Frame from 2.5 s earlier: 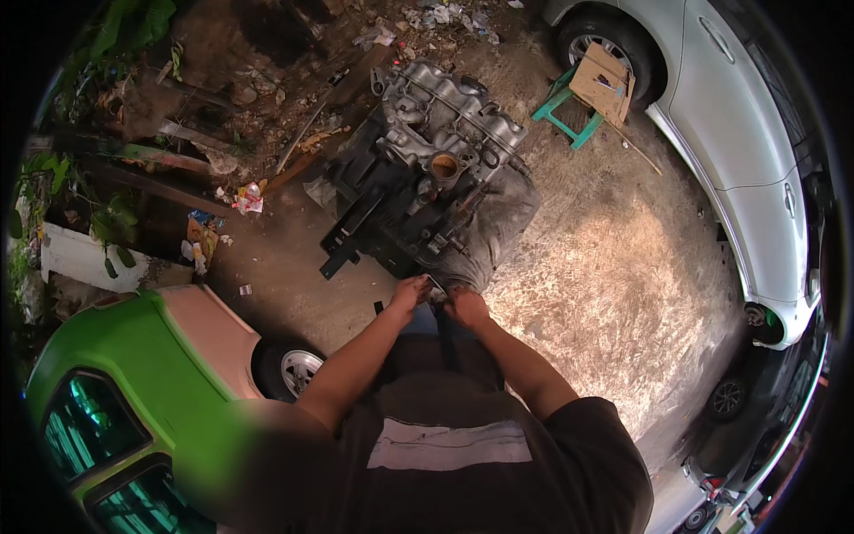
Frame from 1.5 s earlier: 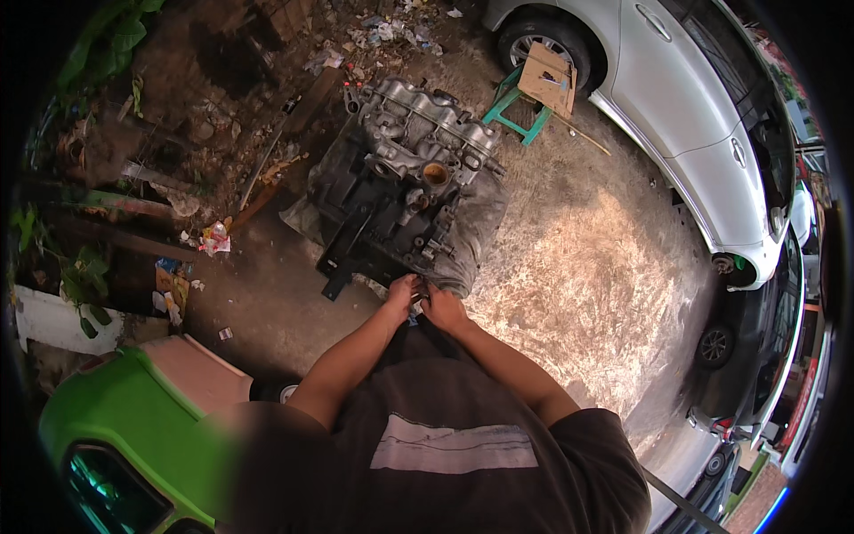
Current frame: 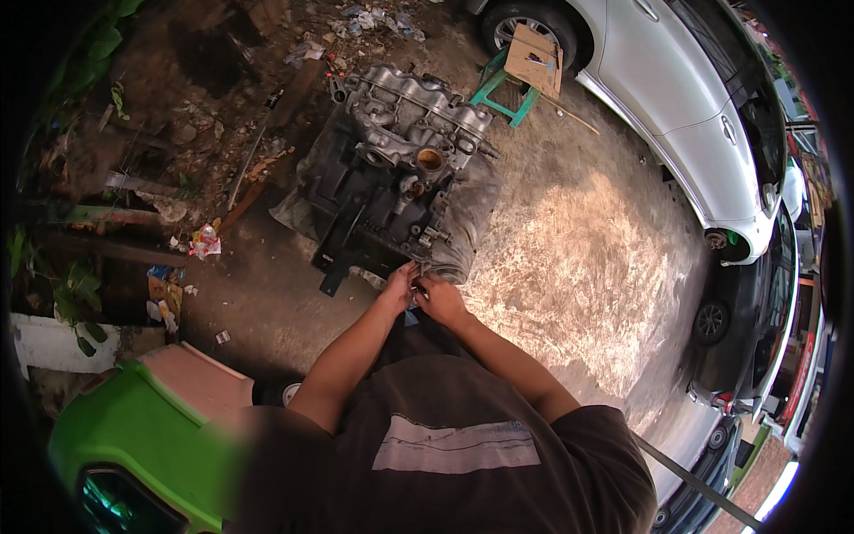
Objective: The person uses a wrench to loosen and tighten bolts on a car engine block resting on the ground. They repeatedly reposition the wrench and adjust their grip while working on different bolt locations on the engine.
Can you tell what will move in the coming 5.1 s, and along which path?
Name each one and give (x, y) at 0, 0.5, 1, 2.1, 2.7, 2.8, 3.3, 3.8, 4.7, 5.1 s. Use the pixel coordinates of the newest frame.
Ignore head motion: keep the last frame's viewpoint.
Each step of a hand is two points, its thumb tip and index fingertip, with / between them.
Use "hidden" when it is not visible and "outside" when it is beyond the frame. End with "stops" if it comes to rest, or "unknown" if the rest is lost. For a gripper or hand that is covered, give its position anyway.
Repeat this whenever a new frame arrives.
small metal wrench: (416, 282) (418, 275) (419, 269) (405, 275) (403, 277) (404, 276) (413, 280) (422, 278) (450, 274) (438, 264)
left hand: (409, 263)/(422, 261) (406, 258)/(421, 259) (410, 257)/(421, 257) (403, 260)/(404, 267) (404, 267)/(401, 272) (404, 269)/(403, 274) (406, 269)/(409, 276) (413, 267)/(410, 275) (398, 257)/(398, 257) (397, 256)/(397, 253)
right hand: (417, 295)/(418, 283) (412, 293)/(416, 283) (413, 278)/(429, 272) (406, 291)/(412, 282) (398, 285)/(401, 295) (400, 284)/(405, 291) (416, 289)/(418, 284) (420, 282)/(423, 277) (450, 284)/(454, 279) (436, 273)/(442, 270)

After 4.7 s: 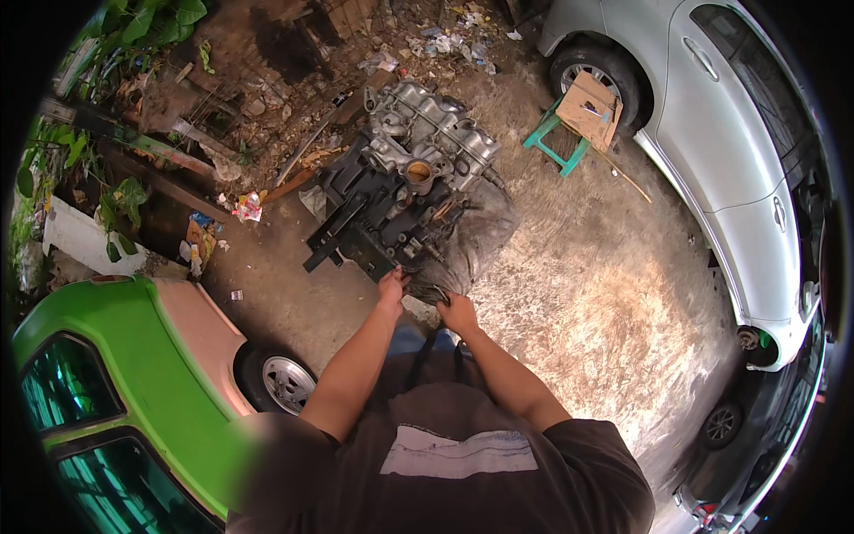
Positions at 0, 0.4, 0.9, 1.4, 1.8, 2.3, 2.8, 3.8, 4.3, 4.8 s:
small metal wrench: (442, 294) (431, 280) (431, 278) (422, 287) (427, 280) (447, 269) (414, 248) (392, 212) (386, 237) (399, 228)
left hand: (399, 265)/(402, 266) (398, 263)/(400, 261) (369, 236)/(380, 235) (375, 240)/(387, 239) (375, 241)/(387, 240) (372, 239)/(375, 236) (371, 247)/(370, 241) (393, 251)/(391, 239) stops
right hand: (438, 303)/(445, 301) (425, 287)/(434, 287) (420, 283)/(430, 285) (408, 292)/(420, 296) (415, 285)/(427, 291) (437, 276)/(449, 282) (409, 258)/(418, 250) (386, 224)/(403, 218) (385, 249)/(390, 237) (397, 234)/(401, 227)

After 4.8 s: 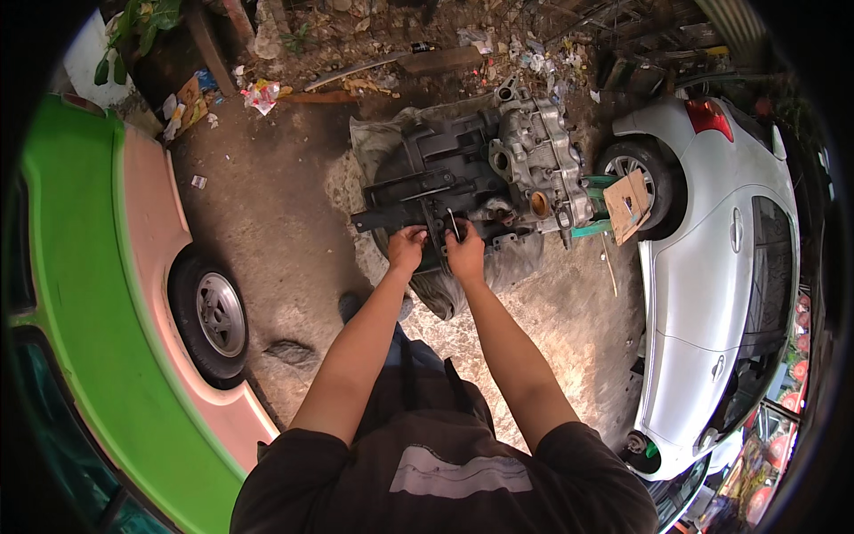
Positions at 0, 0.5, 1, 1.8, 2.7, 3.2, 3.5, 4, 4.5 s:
small metal wrench: (454, 224) (464, 235) (462, 236) (463, 236) (463, 236) (465, 237) (469, 236) (480, 232) (485, 230)
left hand: (424, 232)/(426, 230) (418, 227)/(418, 225) (418, 235)/(418, 232) (421, 237)/(422, 232) (418, 229)/(418, 226) (427, 245)/(425, 242) (434, 259)/(435, 254) (440, 254)/(444, 250) (441, 240)/(445, 234)
right hand: (450, 230)/(454, 224) (461, 242)/(463, 241) (458, 242)/(461, 243) (460, 242)/(463, 243) (459, 242)/(463, 243) (461, 244)/(465, 242) (465, 242)/(469, 241) (474, 239)/(478, 240) (479, 238)/(483, 239)

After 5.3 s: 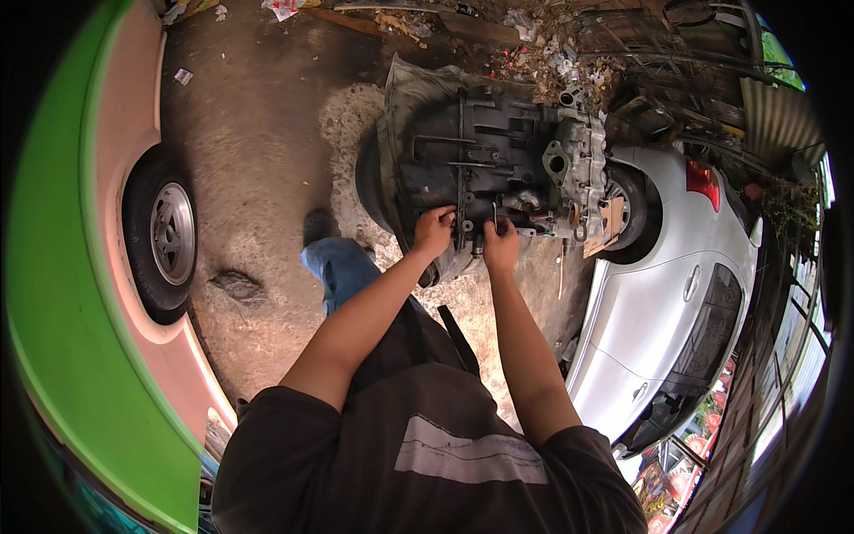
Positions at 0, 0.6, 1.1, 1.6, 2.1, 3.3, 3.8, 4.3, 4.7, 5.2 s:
small metal wrench: (495, 216) (491, 220) (488, 218) (487, 218) (452, 246) (466, 128) (464, 130) (467, 134) (471, 135) (490, 176)
small dark bolt: hidden hidden hidden (440, 203) (358, 194) (435, 140) (426, 143) (428, 143) (435, 140) (450, 138)
left hand: (451, 213)/(454, 209) (447, 195)/(451, 194) (444, 176)/(445, 172) (438, 197)/(439, 195) (356, 186)/(361, 184) (436, 144)/(441, 144) (432, 148)/(430, 146) (438, 150)/(427, 148) (443, 146)/(439, 143) (454, 142)/(451, 139)
right hand: (488, 222)/(493, 220) (485, 225)/(490, 224) (481, 222)/(485, 219) (482, 223)/(486, 221) (451, 240)/(476, 237) (452, 144)/(478, 137) (452, 141)/(481, 138) (456, 140)/(483, 140) (463, 138)/(488, 138) (489, 170)/(497, 178)

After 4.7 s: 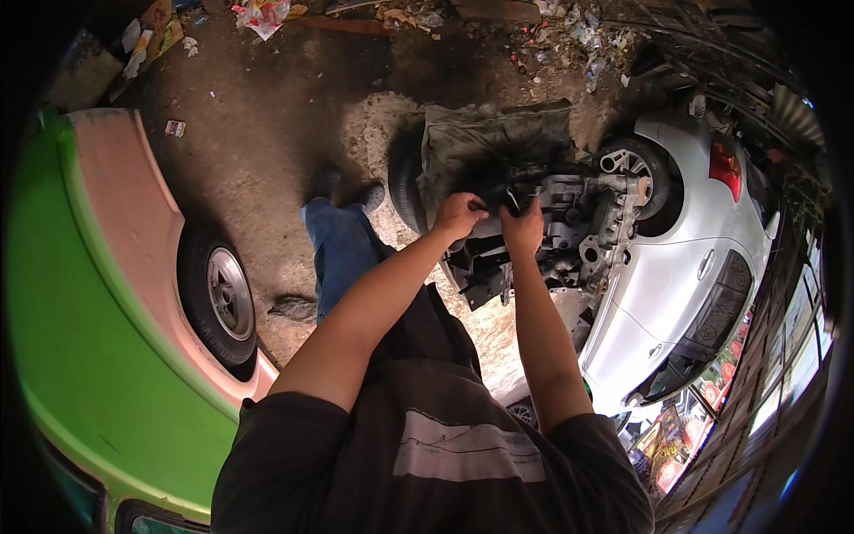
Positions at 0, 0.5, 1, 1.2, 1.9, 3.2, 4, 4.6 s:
small metal wrench: (514, 200) (531, 245) (518, 238) (507, 229) (504, 225) (467, 202) (457, 194) (457, 189)
left hand: (488, 216)/(483, 207) (498, 209)/(493, 201) (488, 207)/(485, 199) (482, 204)/(478, 195) (475, 201)/(473, 192) (471, 181)/(470, 189) (473, 175)/(468, 183) (509, 173)/(510, 176)
right hand: (506, 205)/(529, 201) (531, 242)/(538, 243) (516, 239)/(522, 242) (509, 232)/(517, 237) (503, 231)/(516, 234) (477, 193)/(473, 190) (472, 185)/(469, 181) (470, 194)/(466, 181)

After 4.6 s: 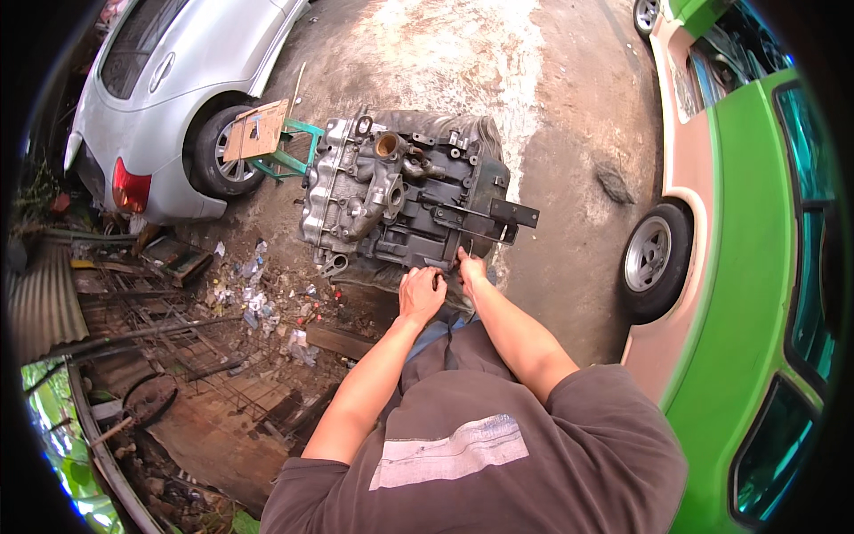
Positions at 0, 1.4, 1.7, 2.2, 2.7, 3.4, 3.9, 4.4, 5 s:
left hand: (442, 280)/(439, 273) (447, 277)/(447, 245) stops

